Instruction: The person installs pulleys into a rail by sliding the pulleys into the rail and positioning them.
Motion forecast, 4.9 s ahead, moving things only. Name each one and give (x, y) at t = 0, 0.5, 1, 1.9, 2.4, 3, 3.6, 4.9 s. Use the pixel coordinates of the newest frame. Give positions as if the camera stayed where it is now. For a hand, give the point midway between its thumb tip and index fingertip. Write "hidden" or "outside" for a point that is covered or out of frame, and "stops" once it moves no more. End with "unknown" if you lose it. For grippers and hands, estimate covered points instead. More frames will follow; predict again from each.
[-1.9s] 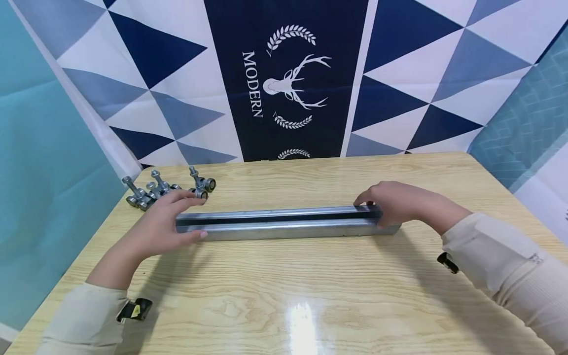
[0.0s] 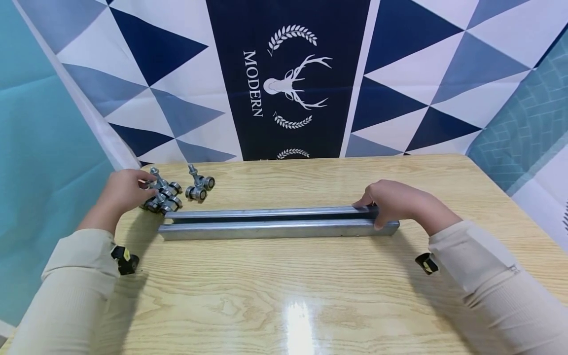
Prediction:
metal four-wheel pulley with bolt: (162, 201) (158, 204) (153, 211) (147, 225) (155, 224) (168, 223) (170, 223) (188, 221)
left hand: (165, 186) (161, 189) (154, 195) (152, 207) (163, 207) (171, 209) (175, 209) (193, 210)

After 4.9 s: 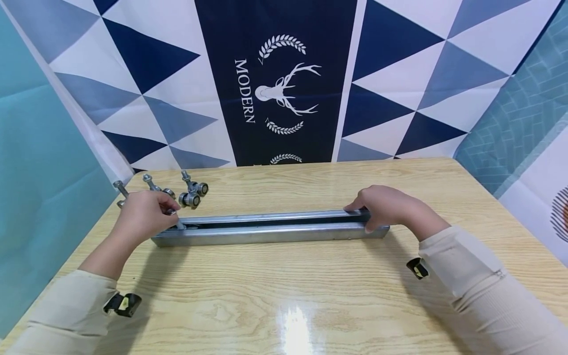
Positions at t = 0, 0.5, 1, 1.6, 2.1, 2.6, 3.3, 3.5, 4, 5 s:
metal four-wheel pulley with bolt: (180, 226) (189, 225) (195, 225) (202, 225) (211, 224) (220, 224) (230, 223) (235, 223) (243, 223) (262, 222)
left hand: (185, 215) (194, 214) (200, 214) (208, 214) (217, 212) (229, 213) (241, 212) (245, 213) (254, 212) (274, 211)

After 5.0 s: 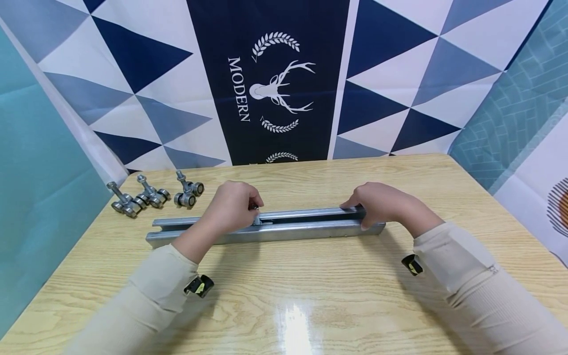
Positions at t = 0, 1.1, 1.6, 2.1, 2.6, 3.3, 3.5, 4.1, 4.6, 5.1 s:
metal four-wheel pulley with bolt: (257, 221) (273, 220) (281, 219) (289, 219) (300, 219) (312, 218) (317, 218) (325, 217) (333, 216) (339, 215)
left hand: (269, 209) (286, 209) (293, 208) (301, 207) (311, 207) (324, 205) (328, 205) (336, 205) (342, 204) (350, 204)
right hand: (361, 218) (362, 217) (363, 217) (362, 216) (362, 217) (363, 219) (366, 216) (376, 217) (380, 219) (381, 219)

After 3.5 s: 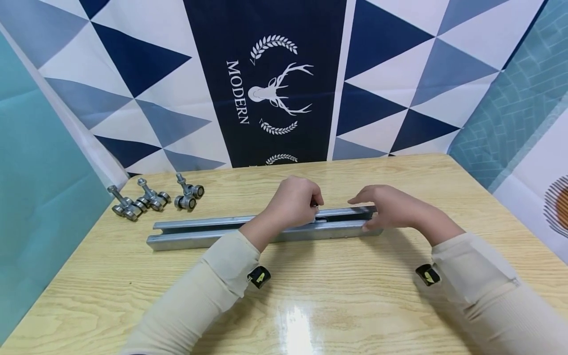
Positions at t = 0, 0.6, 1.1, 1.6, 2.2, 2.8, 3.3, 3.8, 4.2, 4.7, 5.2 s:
metal four-wheel pulley with bolt: (316, 219) (324, 218) (332, 217) (338, 217) (345, 216) (352, 215) (351, 212) (347, 210) stops
left hand: (327, 207) (335, 206) (341, 205) (349, 205) (356, 206) (364, 205) (367, 206) (362, 203) (342, 207) (315, 214) (281, 208)
right hand: (365, 217) (375, 217) (379, 219) (380, 219) (379, 219) (379, 219) (379, 217) (372, 216) (365, 218) stops

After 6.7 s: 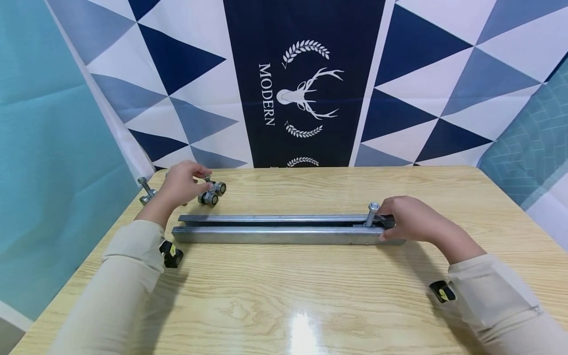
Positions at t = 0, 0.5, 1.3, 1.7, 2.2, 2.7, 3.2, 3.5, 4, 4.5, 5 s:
metal four-wheel pulley with bolt: (210, 191) (213, 191) (209, 193) (198, 194) (186, 200) (181, 201) (169, 206) (163, 214) (159, 228) (165, 229) (176, 230)
left hand: (221, 180) (220, 173) (213, 183) (204, 182) (191, 188) (184, 191) (170, 193) (164, 200) (160, 212) (166, 215) (176, 216)

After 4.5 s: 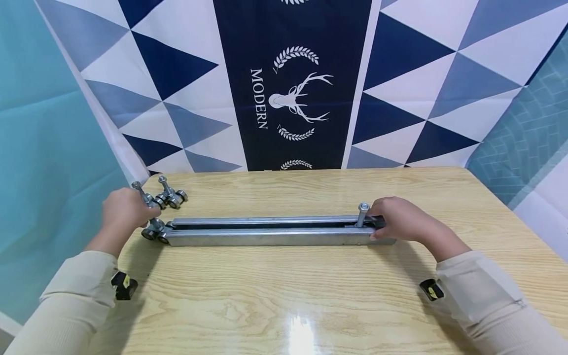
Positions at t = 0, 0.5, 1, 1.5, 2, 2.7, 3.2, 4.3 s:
metal four-wheel pulley with bolt: (156, 228) (165, 229) (169, 229) (170, 228) (179, 226) (198, 225) (206, 225) (228, 224)
left hand: (160, 217) (170, 218) (176, 218) (179, 217) (188, 218) (206, 220) (213, 219) (238, 219)

